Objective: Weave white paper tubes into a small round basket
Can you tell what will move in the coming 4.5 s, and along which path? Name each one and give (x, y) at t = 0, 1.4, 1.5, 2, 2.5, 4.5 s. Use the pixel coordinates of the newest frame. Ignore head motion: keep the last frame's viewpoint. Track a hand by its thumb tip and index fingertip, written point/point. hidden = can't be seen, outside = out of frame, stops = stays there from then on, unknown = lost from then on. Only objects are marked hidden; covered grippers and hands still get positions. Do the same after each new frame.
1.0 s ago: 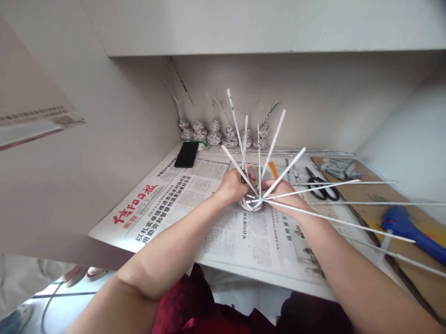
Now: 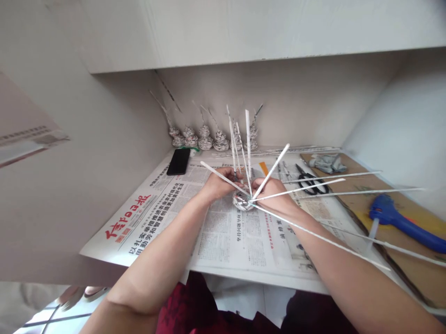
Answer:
left hand: (245, 187)/(241, 178) (245, 186)/(241, 185) (243, 187)/(242, 186) (245, 186)/(247, 186) (244, 186)/(248, 186) (250, 197)/(252, 191)
right hand: (253, 194)/(253, 194) (253, 188)/(249, 188) (254, 187)/(250, 185) (251, 186)/(247, 184) (250, 188)/(247, 188) unknown

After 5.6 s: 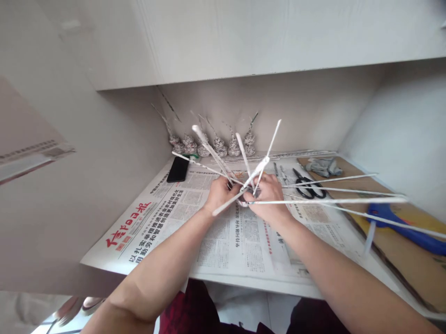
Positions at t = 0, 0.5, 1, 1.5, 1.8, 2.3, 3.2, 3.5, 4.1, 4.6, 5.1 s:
partly woven paper tube basket: (244, 195) (244, 195) (242, 200) (243, 201) (239, 201) (237, 200) (237, 205) (242, 201) (246, 204) stops
left hand: (240, 185)/(238, 187) (239, 184)/(237, 187) (239, 190)/(242, 186) (239, 191)/(242, 189) (235, 188)/(238, 188) (233, 188)/(234, 188) (238, 194)/(236, 193) (238, 188)/(238, 188) (243, 189)/(243, 189) (245, 194)/(248, 193) (243, 192)/(244, 191)
right hand: (247, 191)/(247, 188) (251, 179)/(254, 178) (246, 189)/(249, 191) (244, 190)/(247, 190) (241, 193)/(244, 192) (243, 192)/(244, 191) (239, 199)/(237, 193) (248, 183)/(250, 184) (252, 177)/(258, 173) (263, 169)/(269, 165) (254, 181)/(257, 177)

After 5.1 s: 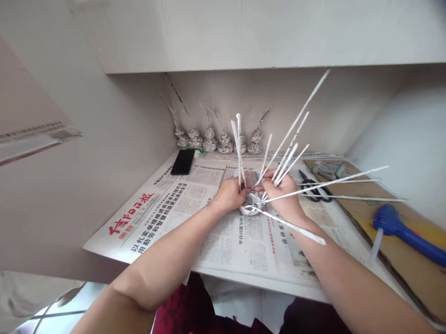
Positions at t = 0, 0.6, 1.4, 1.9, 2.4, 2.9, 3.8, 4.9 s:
right hand: (262, 179)/(265, 176) (253, 187)/(254, 192) (264, 174)/(259, 191) (256, 191)/(258, 193) (259, 195)/(254, 193) (255, 192)/(253, 193) (254, 194)/(254, 193) (255, 198)/(249, 192)

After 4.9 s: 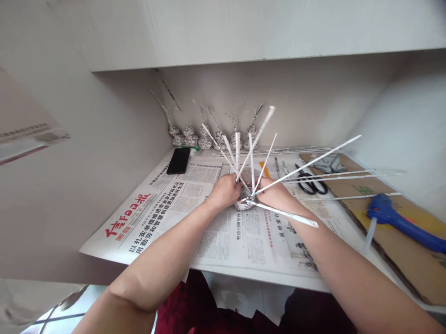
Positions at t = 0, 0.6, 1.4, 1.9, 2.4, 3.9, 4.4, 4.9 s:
right hand: (252, 193)/(245, 188) (250, 194)/(248, 190) (251, 192)/(246, 185) (248, 183)/(250, 182) (252, 178)/(256, 178) (255, 174)/(254, 175) (253, 181)/(251, 177) (251, 180)/(252, 178)

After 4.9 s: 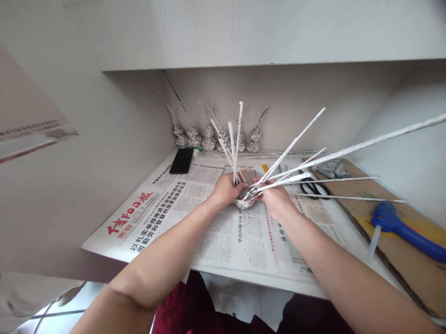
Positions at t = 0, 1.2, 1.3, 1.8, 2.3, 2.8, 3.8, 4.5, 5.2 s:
left hand: (246, 184)/(244, 184) (240, 179)/(238, 181) (240, 179)/(238, 181) (242, 180)/(240, 180) (238, 177)/(238, 177) (241, 180)/(241, 178) (246, 183)/(249, 181) (239, 196)/(249, 180) (248, 193)/(247, 189)
right hand: (254, 183)/(255, 181) (253, 186)/(252, 180) (250, 188)/(246, 183) (248, 191)/(246, 181) (252, 188)/(253, 191) (257, 188)/(254, 189) (255, 191)/(253, 191) (254, 192)/(252, 191) (248, 197)/(248, 194)

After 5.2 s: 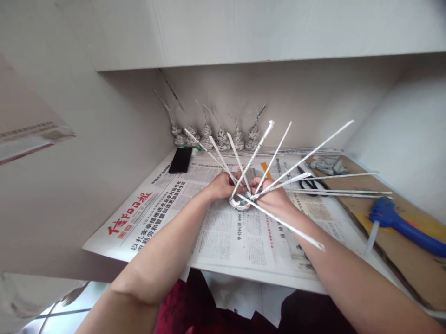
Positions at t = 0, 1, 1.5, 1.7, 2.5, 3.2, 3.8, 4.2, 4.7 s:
right hand: (247, 195)/(247, 192) (251, 194)/(250, 194) (254, 193)/(252, 191) (253, 192)/(251, 191) (257, 192)/(251, 193) (255, 196)/(250, 194) (244, 196)/(242, 191) (248, 190)/(253, 193) (252, 191)/(249, 186)

